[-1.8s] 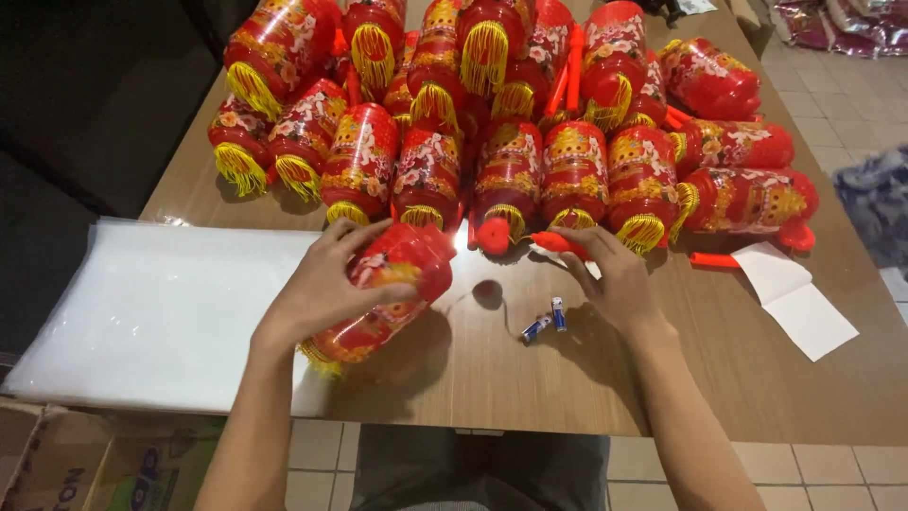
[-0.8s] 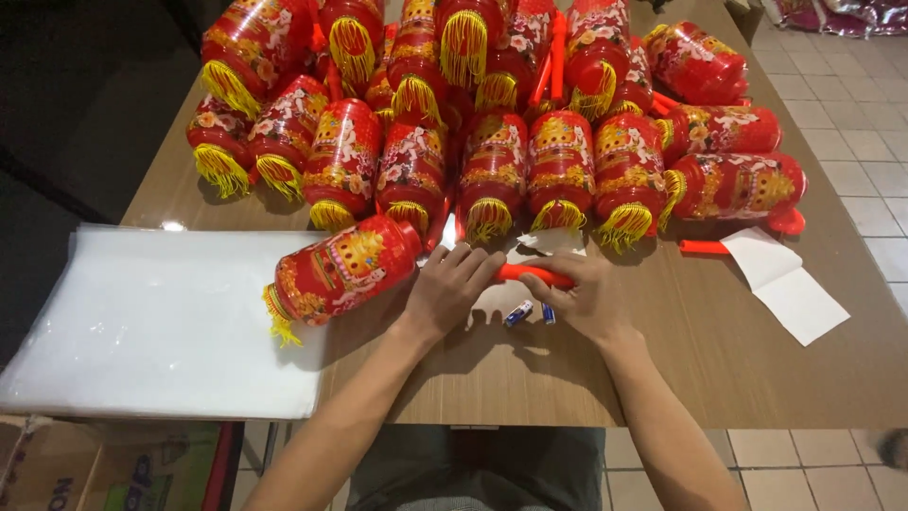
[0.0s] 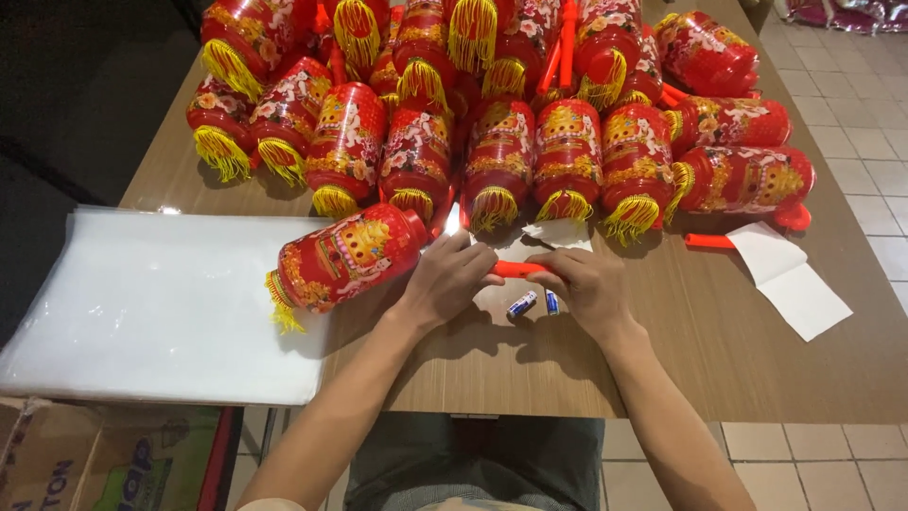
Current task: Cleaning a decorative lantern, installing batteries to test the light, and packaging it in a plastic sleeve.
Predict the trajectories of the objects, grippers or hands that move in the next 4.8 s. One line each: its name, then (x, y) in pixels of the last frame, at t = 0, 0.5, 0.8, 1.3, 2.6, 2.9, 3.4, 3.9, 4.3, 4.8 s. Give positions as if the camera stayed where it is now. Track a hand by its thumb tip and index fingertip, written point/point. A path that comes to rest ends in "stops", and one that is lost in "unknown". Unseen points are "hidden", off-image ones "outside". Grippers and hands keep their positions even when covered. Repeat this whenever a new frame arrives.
red plastic handle tube: (532, 270) (537, 262) (533, 263) (542, 259) (532, 263) (534, 258) (569, 236) (526, 260) (495, 241) (514, 260)
red handle cap with wire: (495, 268) (493, 261) (492, 264) (491, 258) (494, 260) (491, 257) (492, 258) (490, 314) stops
blue and white AA battery: (521, 304) (521, 304) (521, 304) (521, 304) (521, 304) (521, 304) (521, 304) (521, 304) (523, 306) (567, 250)
left hand: (505, 283)/(491, 267) (503, 275)/(487, 259) (503, 275)/(490, 259) (501, 272)/(487, 255) (502, 271)/(494, 256) (499, 272)/(489, 254) (497, 267)/(491, 257) (513, 293)/(527, 247) (493, 259)/(494, 222) (503, 274)/(515, 244)
right hand: (530, 271)/(528, 261) (529, 265)/(531, 248) (538, 261)/(533, 255) (522, 278)/(539, 233) (538, 259)/(532, 254) (526, 267)/(525, 252) (557, 245)/(582, 211) (522, 283)/(532, 232) (512, 321)/(517, 304) (546, 256)/(551, 233)

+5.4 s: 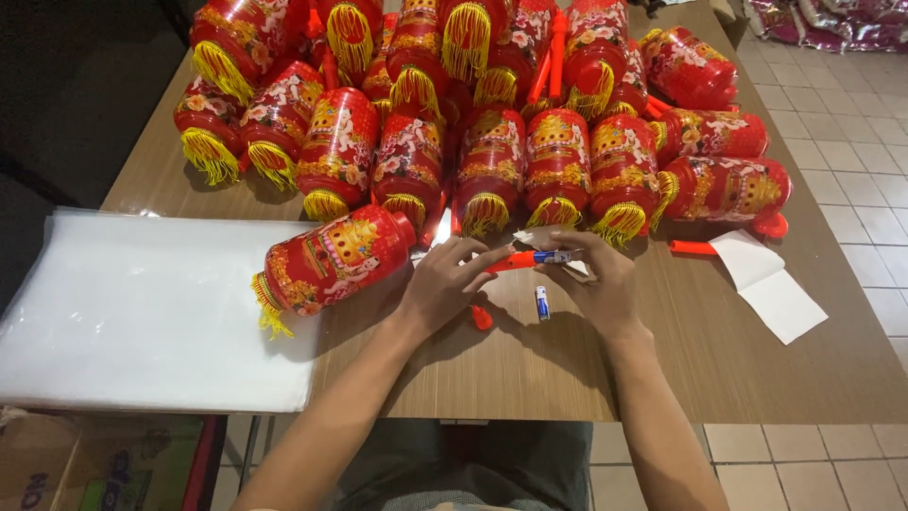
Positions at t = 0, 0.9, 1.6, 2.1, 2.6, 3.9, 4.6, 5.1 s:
red plastic handle tube: (505, 263) (504, 258) (507, 264) (514, 278) (553, 269) (537, 281) stops
red handle cap with wire: (482, 318) (482, 318) (482, 318) (482, 318) (496, 286) (496, 271) (500, 268) (498, 262)
blue and white AA battery: (542, 302) (543, 265) (549, 253) (552, 244) (554, 236) hidden hidden hidden
left hand: (494, 272)/(509, 249) (494, 273)/(504, 247) (498, 275)/(510, 251) (509, 302)/(520, 255) (505, 298)/(507, 281) (505, 281)/(513, 261) (504, 276)/(510, 256) (501, 268)/(503, 249)
right hand: (541, 262)/(552, 233) (550, 259)/(549, 245) (562, 253)/(563, 241) (524, 278)/(544, 246) (548, 257)/(561, 234) (515, 283)/(518, 270) (515, 284)/(525, 271) (523, 280)/(526, 265)

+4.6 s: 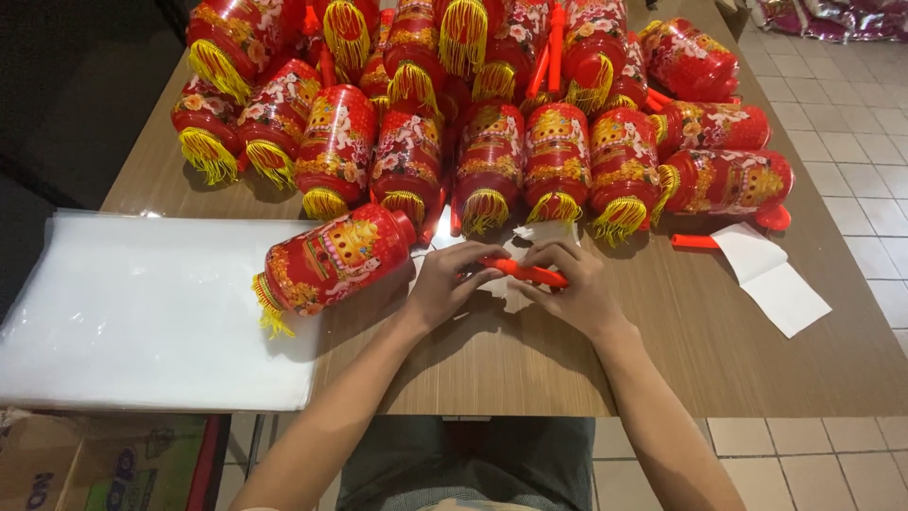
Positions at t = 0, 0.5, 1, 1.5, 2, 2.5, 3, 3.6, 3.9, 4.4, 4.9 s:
red plastic handle tube: (538, 274) (536, 270) (538, 268) (539, 266) (539, 260) (532, 260) stops
right hand: (513, 280)/(523, 266) (521, 276)/(525, 260) (517, 274)/(530, 264) (525, 270)/(528, 258) (523, 262)/(527, 234) (525, 263)/(525, 252) (517, 258)/(518, 241) (520, 263)/(523, 242) (523, 257)/(530, 243) stops

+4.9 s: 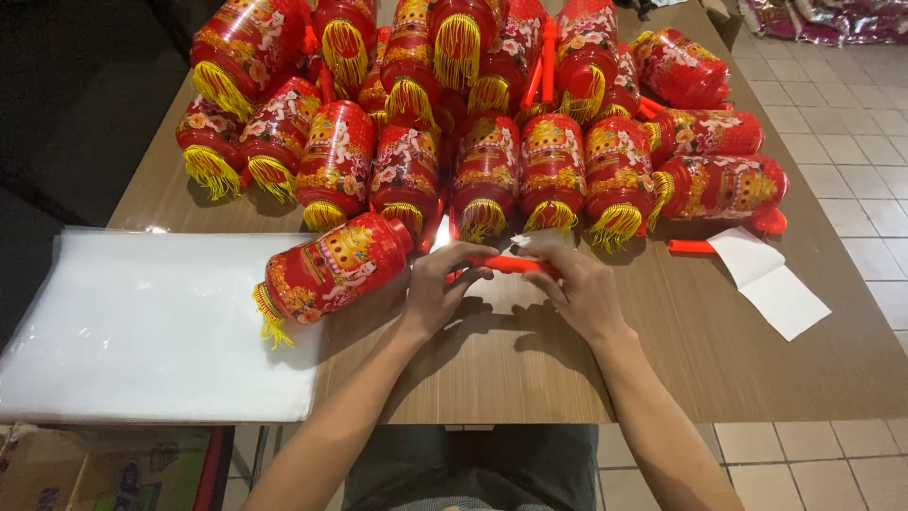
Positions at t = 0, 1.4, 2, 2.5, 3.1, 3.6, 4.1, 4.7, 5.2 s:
red decorative lantern with yellow tassel: (335, 267) (335, 267) (418, 270) (457, 262) (460, 251) (456, 257) (457, 259) (440, 275) (442, 265)
red plastic handle tube: (528, 265) (532, 273) (564, 249) (557, 248) (567, 241) (616, 236) (549, 253) stops
red handle cap with wire: (490, 261) (506, 260) (561, 224) (554, 224) (565, 217) (629, 207) (542, 230) (546, 225) (542, 234)
left hand: (492, 269)/(499, 250) (459, 267)/(455, 239) (433, 284)/(404, 219) (443, 215)/(418, 221) (414, 213)/(461, 221) (409, 215)/(458, 217) (409, 217)/(464, 220) (448, 244)/(411, 233) (547, 256)/(528, 244)
right hand: (520, 273)/(527, 255) (524, 274)/(513, 272) (567, 247)/(545, 256) (558, 247)/(534, 253) (571, 245)/(547, 248) (634, 233)/(598, 234) (548, 247)/(534, 256) (553, 246)/(535, 257) (550, 254)/(531, 264)

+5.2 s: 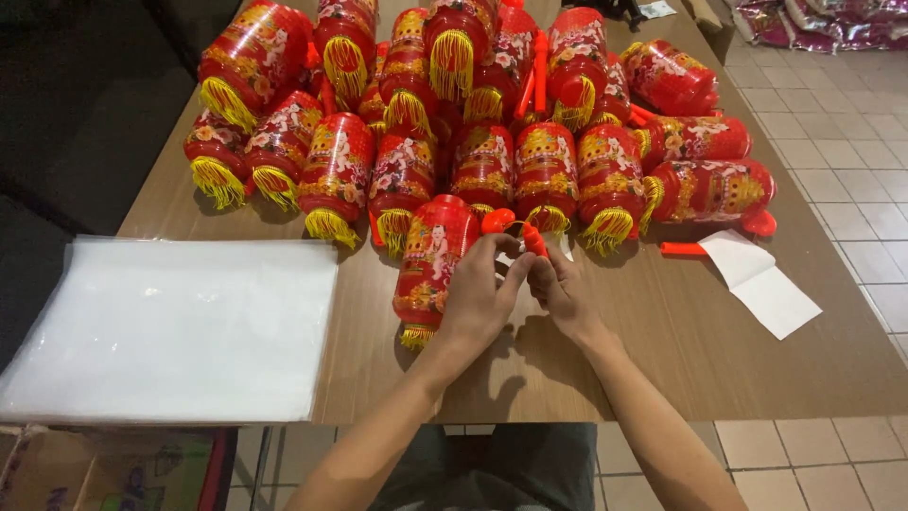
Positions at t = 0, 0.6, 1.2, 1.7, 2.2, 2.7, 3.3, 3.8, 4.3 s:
red decorative lantern with yellow tassel: (434, 264) (434, 264) (434, 264) (434, 264) (434, 264) (451, 276) (454, 255) (459, 263) (460, 259)
red plastic handle tube: (538, 251) (539, 253) (541, 253) (541, 258) (540, 251) (556, 246) (575, 245) (569, 242) (566, 242)
red handle cap with wire: (531, 234) (533, 232) (535, 231) (535, 231) (537, 229) (558, 219) (580, 218) (572, 217) (569, 217)
left hand: (534, 254)/(518, 244) (538, 232)/(549, 229) (533, 230)/(551, 232) (533, 230)/(553, 233) (536, 220)/(559, 230) (490, 252)/(436, 196) (421, 221)/(434, 223) (422, 242)/(456, 235) (420, 244)/(453, 236)
right hand: (538, 253)/(521, 263) (538, 259)/(523, 280) (539, 251)/(535, 271) (538, 265)/(530, 267) (536, 260)/(525, 245) (561, 245)/(542, 257) (587, 238)/(560, 257) stops

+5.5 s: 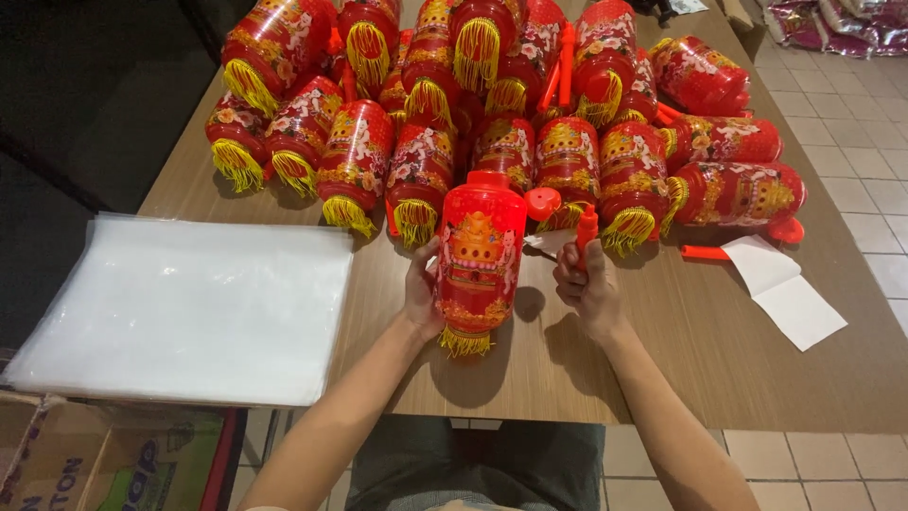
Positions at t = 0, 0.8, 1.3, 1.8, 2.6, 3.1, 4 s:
left hand: (439, 238)/(471, 234) (436, 236)/(469, 232) (434, 233)/(465, 229) (432, 233)/(464, 226) (427, 234)/(459, 226) stops

